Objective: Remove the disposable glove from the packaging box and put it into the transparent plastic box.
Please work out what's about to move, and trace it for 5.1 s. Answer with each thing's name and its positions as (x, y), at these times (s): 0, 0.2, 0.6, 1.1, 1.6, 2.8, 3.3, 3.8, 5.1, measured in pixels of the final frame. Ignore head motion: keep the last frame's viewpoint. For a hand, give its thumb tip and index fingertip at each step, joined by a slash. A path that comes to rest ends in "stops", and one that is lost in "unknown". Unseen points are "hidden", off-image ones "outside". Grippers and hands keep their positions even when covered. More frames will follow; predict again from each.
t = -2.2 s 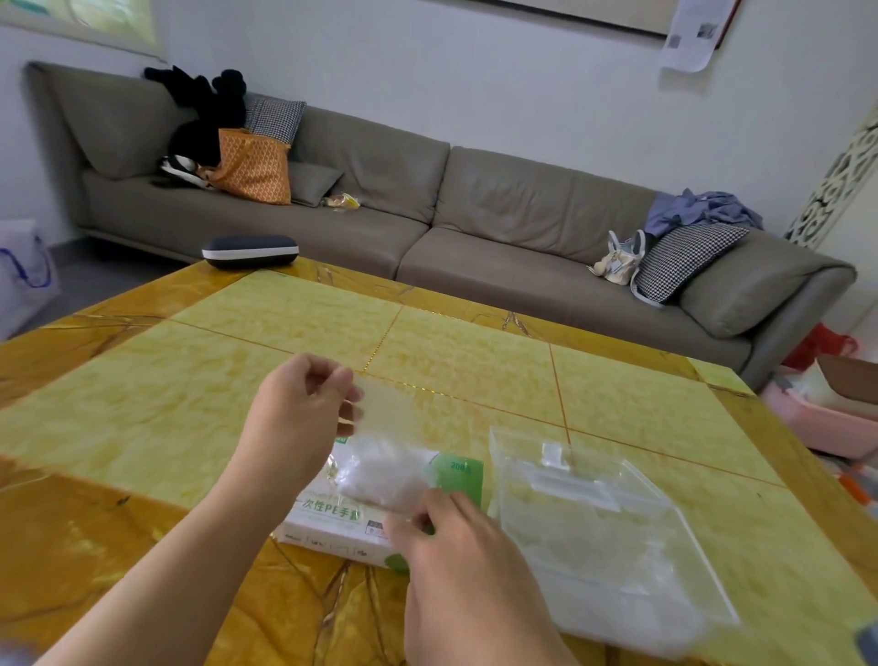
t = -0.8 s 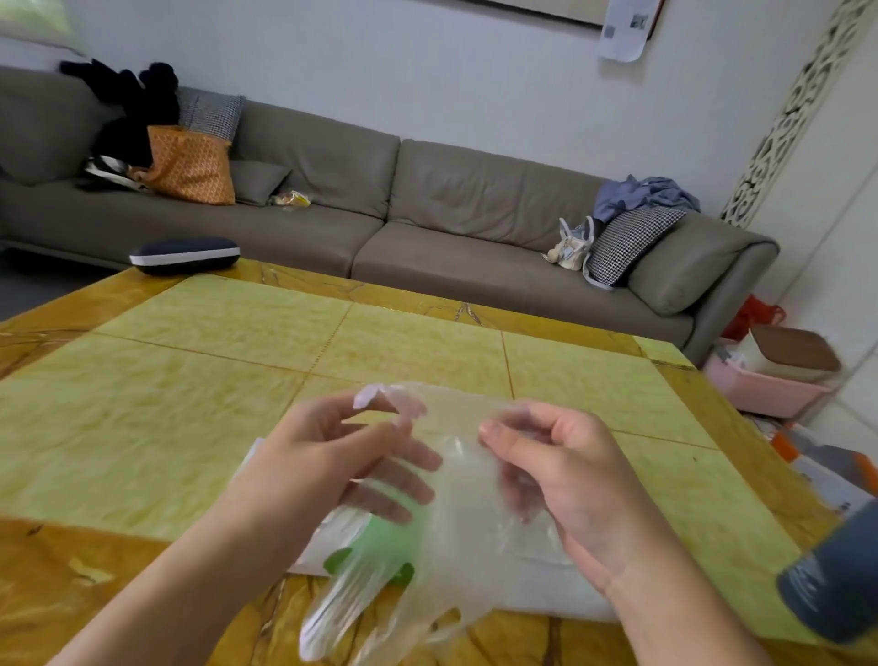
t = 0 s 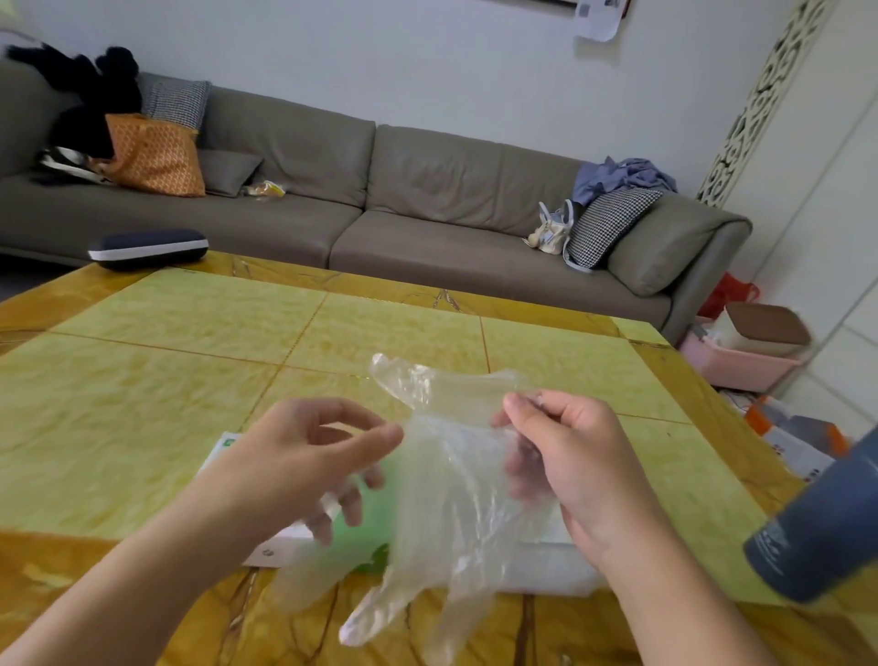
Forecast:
white and green glove box: (302, 519) (302, 519) (302, 519) (302, 519) (302, 519) (302, 519) (302, 519) (302, 519) (275, 501)
clear disposable glove: (446, 494) (463, 477) (512, 492) (545, 507) (558, 523) (506, 533) (509, 542) (515, 548) (509, 524)
left hand: (398, 432)/(393, 443) (369, 418)/(366, 432) (467, 419)/(485, 405) (509, 531)/(520, 513) (481, 540)/(506, 531) (476, 526)/(483, 504) (469, 494)/(483, 482) (479, 518)/(482, 531) (263, 393)/(276, 410)
right hand: (510, 401)/(495, 426) (547, 402)/(533, 429) (589, 440)/(596, 479) (567, 466)/(597, 479) (568, 436)/(575, 435) (509, 520)/(515, 530) (532, 516)/(533, 525) (536, 517)/(536, 525) (315, 565)/(276, 510)

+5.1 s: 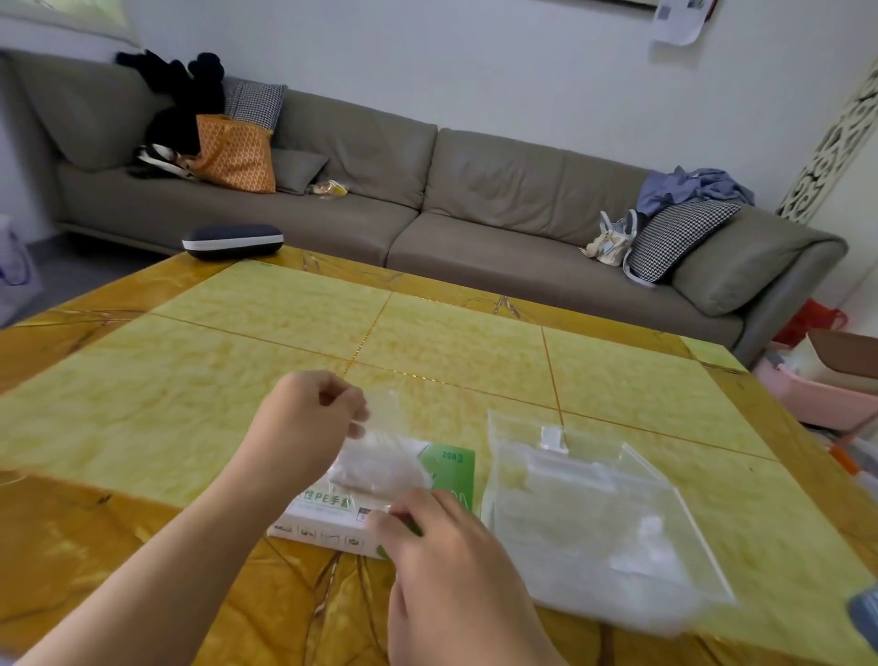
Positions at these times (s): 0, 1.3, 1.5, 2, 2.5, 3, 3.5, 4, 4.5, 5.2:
white and green glove box: (370, 497) (364, 513) stops
clear disposable glove: (377, 439) (405, 444) (462, 415) (431, 450) (539, 517) (583, 518) (668, 558) (667, 546) (661, 576) (624, 577)
left hand: (354, 389)/(365, 406) (393, 409)/(422, 407) (431, 363)/(449, 370) (411, 353)/(415, 355) (438, 414)/(446, 430) (432, 396)/(439, 395) (629, 481)/(636, 475) (625, 573)/(600, 534) (598, 564)/(585, 543) (576, 526)/(584, 551)
right hand: (403, 565)/(365, 505) (416, 564)/(366, 497) (414, 572)/(360, 567) (557, 413)/(546, 404) (583, 426)/(578, 443) (602, 437)/(595, 443) (650, 479)/(644, 499) (665, 493)/(667, 505) (639, 523)/(627, 521) (604, 561)/(610, 533)

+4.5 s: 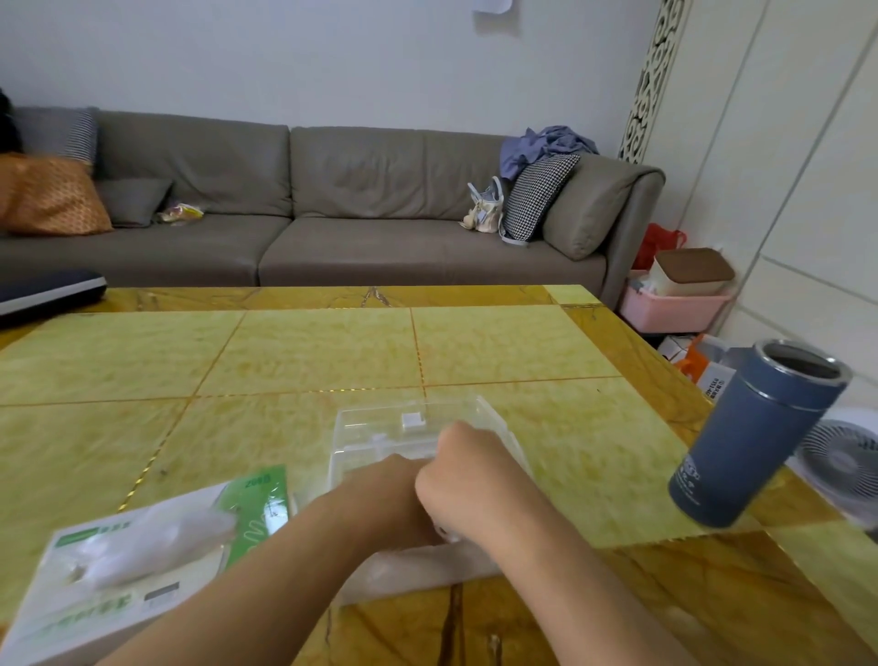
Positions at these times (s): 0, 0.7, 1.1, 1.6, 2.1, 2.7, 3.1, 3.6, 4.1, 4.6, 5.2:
white and green glove box: (148, 566) (148, 566) (148, 566) (148, 566) (129, 587) (136, 581) (134, 579) (135, 571) (134, 579) (153, 563) (161, 560)
clear disposable glove: (442, 529) (436, 537) (434, 544) (344, 544) (344, 544) (344, 544) (344, 544) (344, 544) (344, 544) (344, 544) hidden
clear disposable glove: hidden hidden hidden hidden (177, 537) (181, 519) (194, 520) (175, 504) (173, 506) (133, 438) (161, 512)
left hand: (435, 529)/(422, 513) (409, 500)/(427, 520) (427, 530)/(415, 509) (328, 472)/(352, 466) (179, 506)/(173, 515) (207, 494)/(186, 491) (189, 480)/(170, 498) (155, 444)/(158, 470) (178, 463)/(155, 486) (89, 397)/(121, 409) (177, 444)/(180, 438)
right hand: (448, 480)/(437, 483) (446, 523)/(462, 492) (454, 512)/(461, 494) (447, 464)/(420, 474) (222, 607)/(180, 568) (215, 603)/(172, 549) (214, 606)/(171, 563) (198, 620)/(168, 572) (195, 613)/(167, 561) (207, 610)/(180, 562) (298, 375)/(270, 403)

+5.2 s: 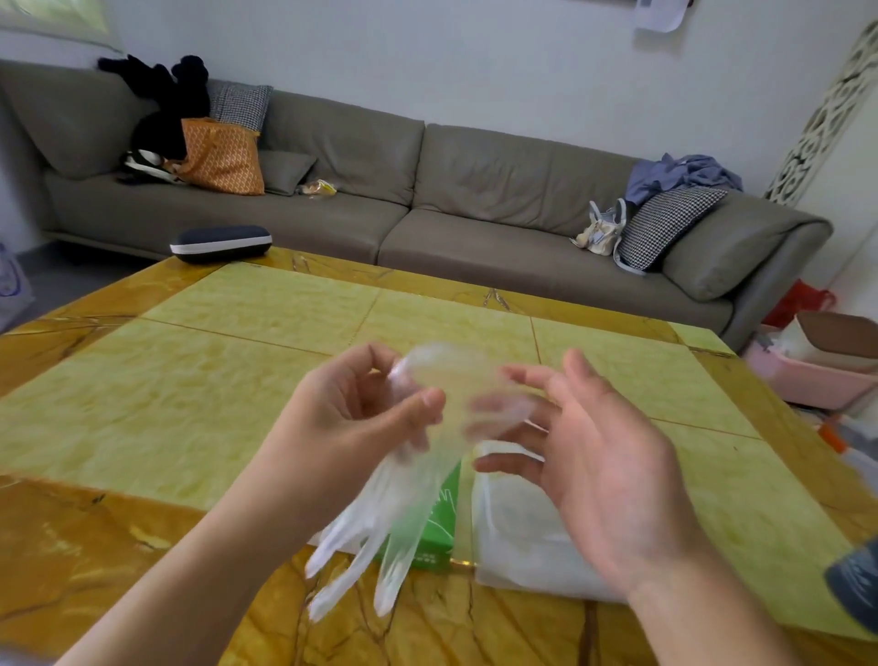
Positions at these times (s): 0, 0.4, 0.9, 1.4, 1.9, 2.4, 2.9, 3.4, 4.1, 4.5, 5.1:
white and green glove box: (377, 511) (377, 511) (377, 511) (377, 511) (377, 511) (377, 511) (377, 511) (377, 511) (377, 511) (377, 511) (350, 495)
clear disposable glove: (412, 460) (507, 474) (539, 492) (642, 497) (676, 528) (690, 542) (639, 554) (631, 563) (620, 563) (553, 523) (553, 523)
left hand: (439, 406)/(422, 399) (430, 417)/(425, 387) (456, 454)/(448, 470) (577, 442)/(603, 446) (587, 548)/(585, 507) (575, 565)/(565, 524) (572, 526)/(562, 537) (560, 530)/(549, 529) (563, 528)/(566, 531) (412, 418)/(408, 378) (369, 417)/(358, 446)
right hand: (556, 371)/(497, 387) (533, 428)/(538, 436) (571, 418)/(569, 436) (648, 451)/(646, 465) (647, 466)/(652, 477) (628, 454)/(618, 463) (569, 521)/(597, 539) (586, 537)/(592, 552) (580, 515)/(586, 494) (540, 461)/(510, 448) (373, 542)/(363, 505)

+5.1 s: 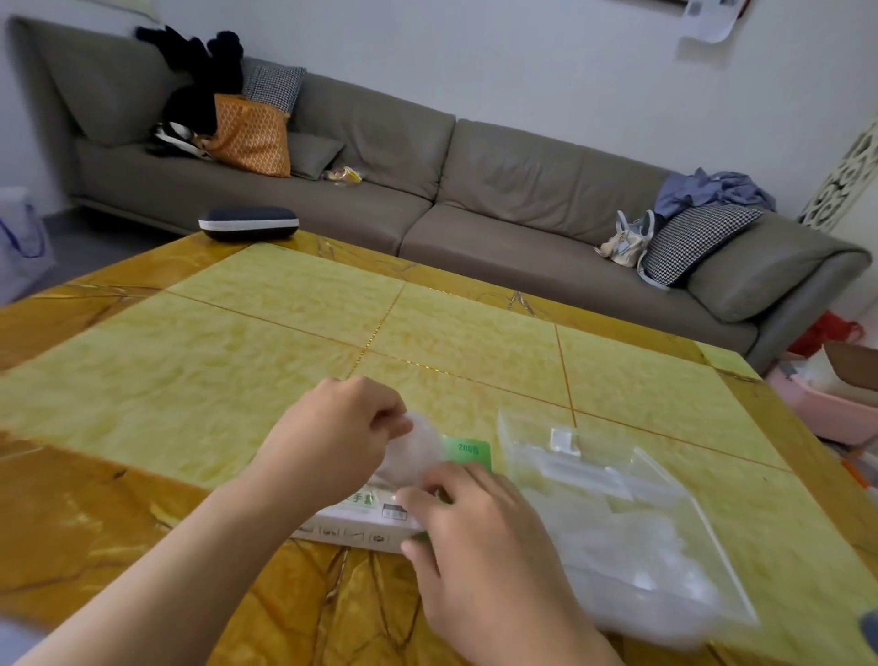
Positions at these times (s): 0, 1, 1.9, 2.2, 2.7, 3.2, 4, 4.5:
white and green glove box: (384, 497) (385, 502) (390, 496) (401, 503) stops
clear disposable glove: (409, 446) (412, 452) (422, 383) (432, 456) (525, 526) (572, 519) (625, 413) (658, 461)
left hand: (400, 415)/(390, 445) (409, 405)/(396, 409) (407, 329)/(408, 320) (439, 330)/(434, 357) (518, 458)/(489, 455) (502, 434)/(470, 441) (491, 373)/(549, 479) (560, 502)/(559, 507)
right hand: (401, 547)/(391, 507) (421, 536)/(399, 510) (428, 539)/(404, 515) (500, 485)/(453, 469) (587, 441)/(571, 431) (609, 454)/(595, 436) (649, 425)/(662, 410) (668, 438)/(676, 423)

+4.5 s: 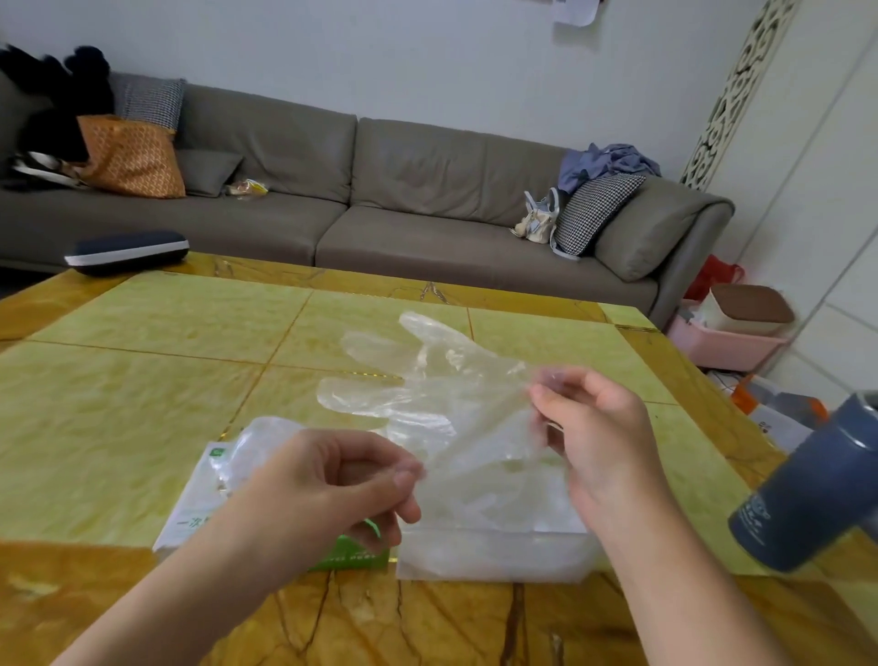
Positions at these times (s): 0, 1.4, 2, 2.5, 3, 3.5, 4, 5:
white and green glove box: (274, 508) (274, 508) (274, 508) (274, 508) (274, 508) (274, 508) (287, 524) (285, 529)
clear disposable glove: (453, 419) (526, 511) (513, 516) (513, 526) (490, 508) stops
left hand: (414, 475)/(420, 480) (503, 515)/(500, 511) (483, 531)/(487, 549) (486, 536)/(472, 514) (468, 455)/(492, 454) (279, 426)/(273, 441) (302, 495)/(287, 466) (296, 502)/(289, 471)
right hand: (533, 395)/(537, 380) (530, 493)/(526, 502) (528, 519)/(512, 516) (523, 526)/(520, 512) (543, 486)/(522, 491) (363, 456)/(340, 445) (323, 436)/(323, 449) (302, 435)/(301, 440)

